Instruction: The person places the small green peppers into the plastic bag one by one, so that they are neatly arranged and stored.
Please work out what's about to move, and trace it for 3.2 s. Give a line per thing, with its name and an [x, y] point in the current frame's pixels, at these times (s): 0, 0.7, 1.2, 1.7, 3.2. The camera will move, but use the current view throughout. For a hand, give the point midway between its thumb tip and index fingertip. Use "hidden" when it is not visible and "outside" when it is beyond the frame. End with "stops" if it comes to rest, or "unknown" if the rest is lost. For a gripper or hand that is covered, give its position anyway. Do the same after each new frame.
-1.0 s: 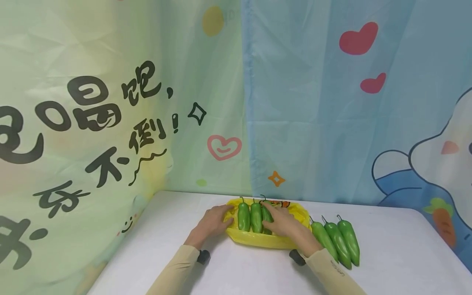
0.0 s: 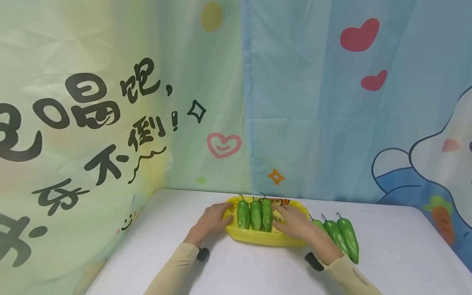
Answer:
right hand: [277, 212] [291, 215] [306, 218] [324, 220] [345, 231]

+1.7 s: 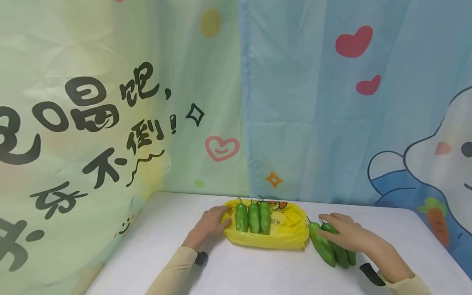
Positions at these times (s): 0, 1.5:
right hand: [321, 222] [343, 233]

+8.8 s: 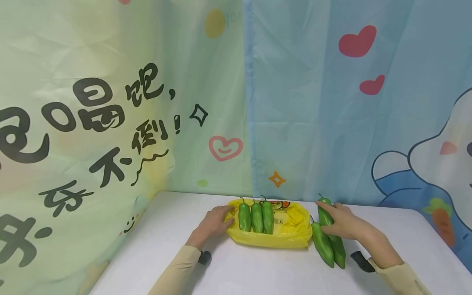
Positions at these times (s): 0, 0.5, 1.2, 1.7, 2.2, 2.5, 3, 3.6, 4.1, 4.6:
small green pepper: [327, 218] [316, 215] [298, 211] [288, 212] [280, 213] [280, 214] stops
right hand: [322, 213] [311, 210] [294, 208] [284, 207] [278, 208] [277, 210] [277, 213] [277, 215] [277, 213] [280, 212]

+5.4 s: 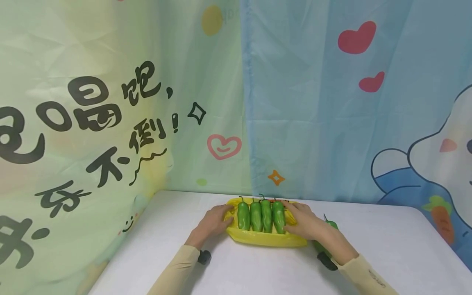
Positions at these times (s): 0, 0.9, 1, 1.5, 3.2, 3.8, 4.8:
small green pepper: [333, 227] [333, 227] [333, 227] [333, 227] [336, 240] stops
right hand: [287, 212] [299, 217] [302, 218] [316, 225] [331, 238] [332, 234] [331, 232]

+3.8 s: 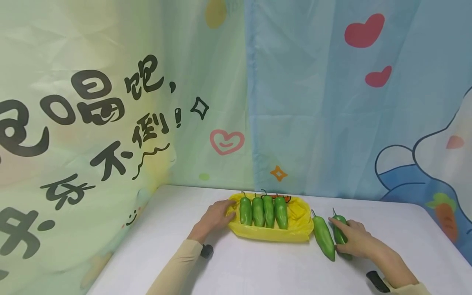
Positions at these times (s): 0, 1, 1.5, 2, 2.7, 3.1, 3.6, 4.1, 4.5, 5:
small green pepper: [341, 235] [341, 234] [343, 234] [338, 231] [331, 226] [325, 222] [317, 216] [311, 214] [306, 213] [301, 209]

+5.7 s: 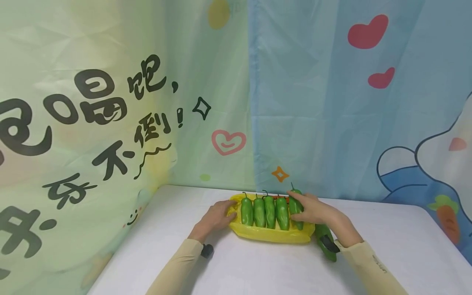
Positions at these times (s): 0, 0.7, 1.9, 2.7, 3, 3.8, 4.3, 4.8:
small green pepper: [296, 209] [285, 210] hidden [268, 208] stops

